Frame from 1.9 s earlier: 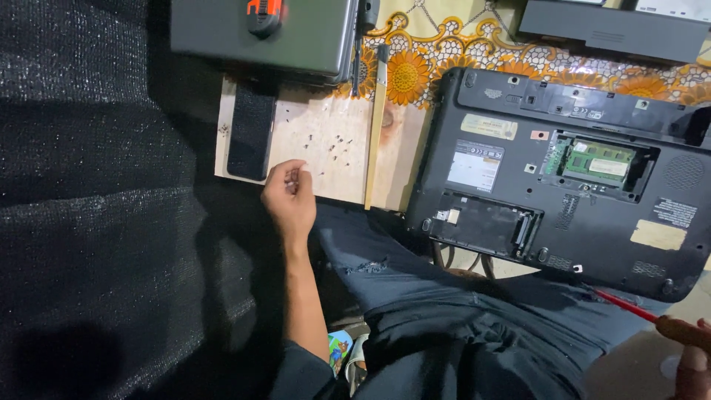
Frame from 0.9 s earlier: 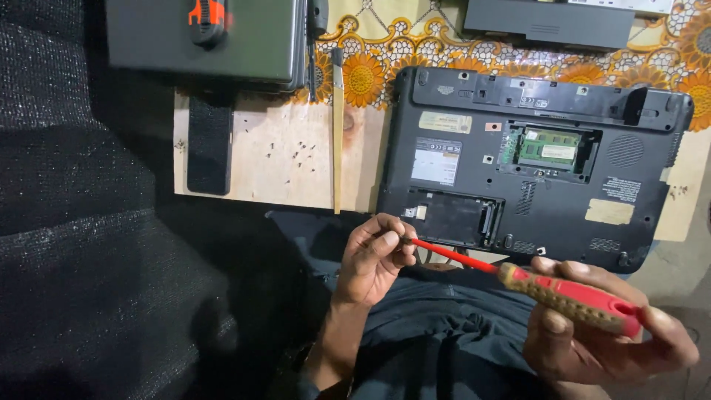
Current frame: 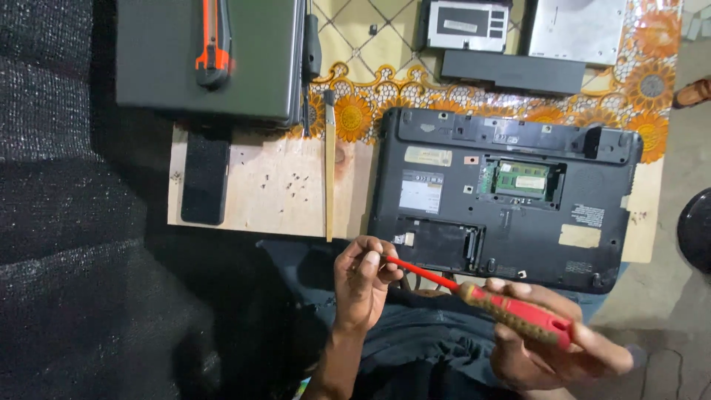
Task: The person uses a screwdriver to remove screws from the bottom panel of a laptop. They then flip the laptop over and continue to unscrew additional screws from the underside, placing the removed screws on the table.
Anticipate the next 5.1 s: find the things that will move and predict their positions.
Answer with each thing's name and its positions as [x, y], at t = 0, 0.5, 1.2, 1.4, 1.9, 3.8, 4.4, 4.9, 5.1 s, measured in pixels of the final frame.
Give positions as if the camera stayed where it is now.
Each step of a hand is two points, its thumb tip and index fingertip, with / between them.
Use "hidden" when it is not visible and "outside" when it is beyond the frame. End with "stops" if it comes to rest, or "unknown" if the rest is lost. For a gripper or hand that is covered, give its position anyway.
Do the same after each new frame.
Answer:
red screwdriver with tan grip: [480, 298] [482, 275] [475, 259] [484, 240] [512, 164] hidden [465, 101] [495, 143] [511, 183]
small dark screw: [381, 257] [380, 246] [374, 238] [381, 221] [412, 146] hidden [382, 89] [397, 135] [407, 171]
left hand: [377, 254]/[382, 253] [372, 246]/[378, 238] [371, 242]/[380, 234] [370, 237]/[377, 218] [423, 184]/[412, 146] [426, 160]/[423, 139] [419, 162]/[419, 142] [384, 165]/[400, 154] [338, 192]/[349, 191]
right hand: [501, 328]/[558, 316] [507, 302]/[574, 297] [504, 280]/[564, 272] [513, 257]/[568, 250] [543, 180]/[600, 166] unknown

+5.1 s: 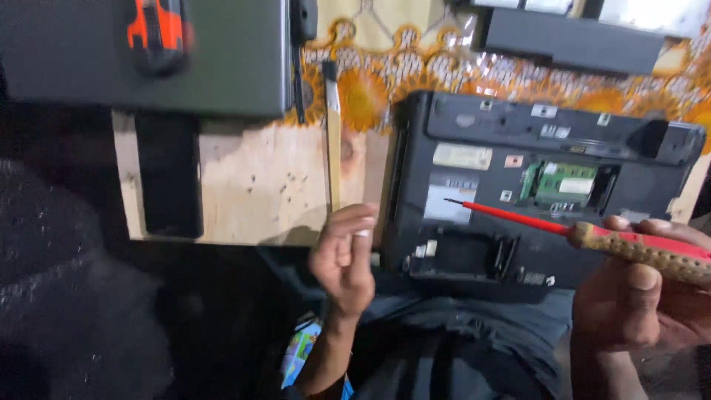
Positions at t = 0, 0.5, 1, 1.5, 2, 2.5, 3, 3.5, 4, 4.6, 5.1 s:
red screwdriver with tan grip: [595, 239] [518, 318] [464, 317] [446, 339] [439, 340] [443, 337] [439, 333] [431, 326] [455, 327] [605, 303] [646, 301]
small dark screw: [447, 199] [402, 289] [388, 275] [387, 280] [384, 279] [384, 279] [384, 278] [380, 281] [383, 286] [467, 267] [515, 262]
left hand: [360, 230]/[374, 227] [377, 277]/[377, 257] [383, 280]/[380, 258] [386, 280]/[381, 261] [383, 280]/[381, 261] [382, 280]/[381, 261] [381, 281]/[382, 261] [389, 286]/[382, 261] [396, 290]/[380, 263] [391, 274]/[381, 258] [414, 274]/[415, 263]
right hand: [650, 262]/[645, 236] [552, 343]/[624, 351] [512, 356]/[498, 311] [482, 393]/[493, 360] [470, 398]/[475, 358] [486, 397]/[477, 342] [491, 385]/[470, 329] [469, 375]/[480, 364] [483, 346]/[546, 369] [653, 340]/[678, 316] [686, 331]/outside

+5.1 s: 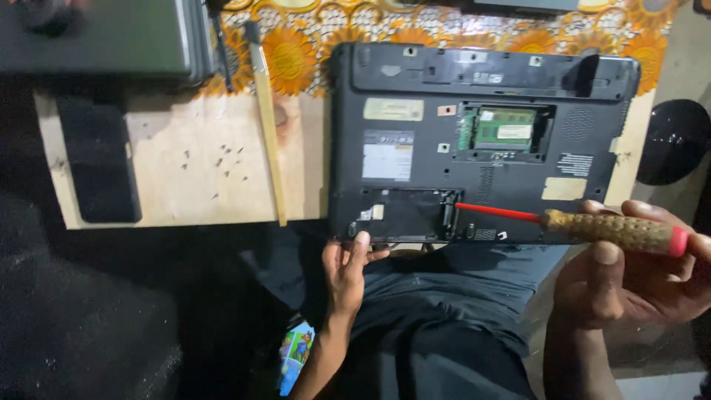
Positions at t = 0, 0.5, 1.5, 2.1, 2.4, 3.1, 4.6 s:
red screwdriver with tan grip: [568, 222] [594, 212] [530, 213] [518, 218] [568, 225] [629, 246] [642, 238]
small dark screw: [444, 203] [480, 174] [464, 149] [459, 154] [487, 154] [544, 171] [537, 163]
left hand: [363, 237]/[366, 228] [359, 240]/[357, 235] [351, 253]/[337, 241] [367, 238]/[349, 207] [358, 246]/[343, 225] [502, 224]/[507, 210] [499, 196]/[490, 192]
right hand: [607, 247]/[692, 245] [629, 228]/outside [608, 267]/[577, 219] [599, 283]/[563, 231] [619, 280]/[637, 235] [667, 275]/[667, 249] outside/[675, 229]

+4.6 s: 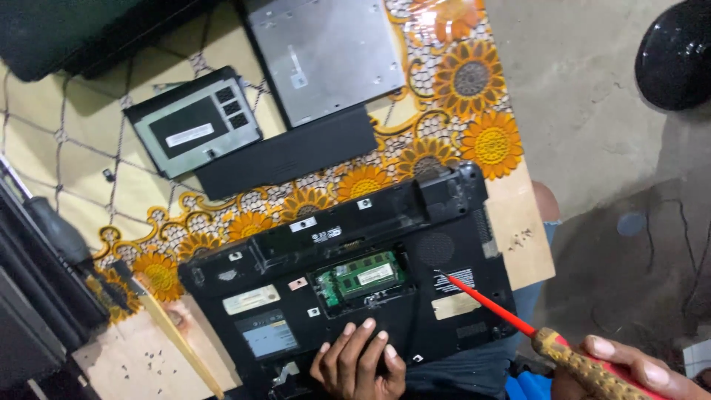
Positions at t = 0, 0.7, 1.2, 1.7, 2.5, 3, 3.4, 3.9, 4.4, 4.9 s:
red screwdriver with tan grip: [558, 349] [507, 342] [504, 343] [505, 343] [476, 351] [439, 367] [428, 368] [448, 351] [439, 365] [453, 354]
small dark screw: [437, 270] [404, 258] [397, 268] [395, 273] [374, 283] [351, 299] [344, 297] [358, 281] [351, 296] [361, 288]
left hand: [388, 344]/[384, 335] [384, 346]/[387, 337] [388, 348]/[387, 336] [382, 352]/[386, 337] [378, 356]/[383, 340] [373, 356]/[377, 337] [377, 355]/[384, 343] [379, 354]/[384, 342] stops
right hand: [650, 361]/[592, 332] [590, 364]/[539, 334] [591, 376]/[556, 342] [584, 365]/[550, 342] [538, 367]/[501, 334] outside/[477, 370] outside/[476, 373] [509, 390]/[479, 343] outside/[486, 373] outside/[493, 351]

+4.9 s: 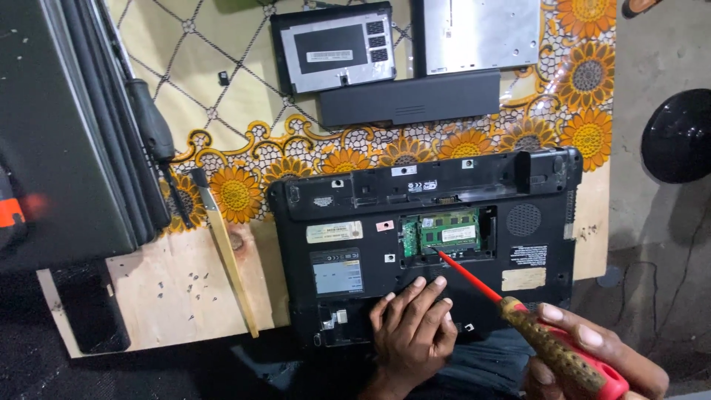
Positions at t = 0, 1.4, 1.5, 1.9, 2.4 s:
red screwdriver with tan grip: [522, 318] hidden hidden [496, 266] [529, 295]
small dark screw: [431, 248] hidden hidden [378, 267] [412, 288]
left hand: [442, 311]/[449, 301] [338, 293]/[337, 276] [339, 292]/[336, 275] [306, 308]/[325, 287] [293, 376]/[288, 363]

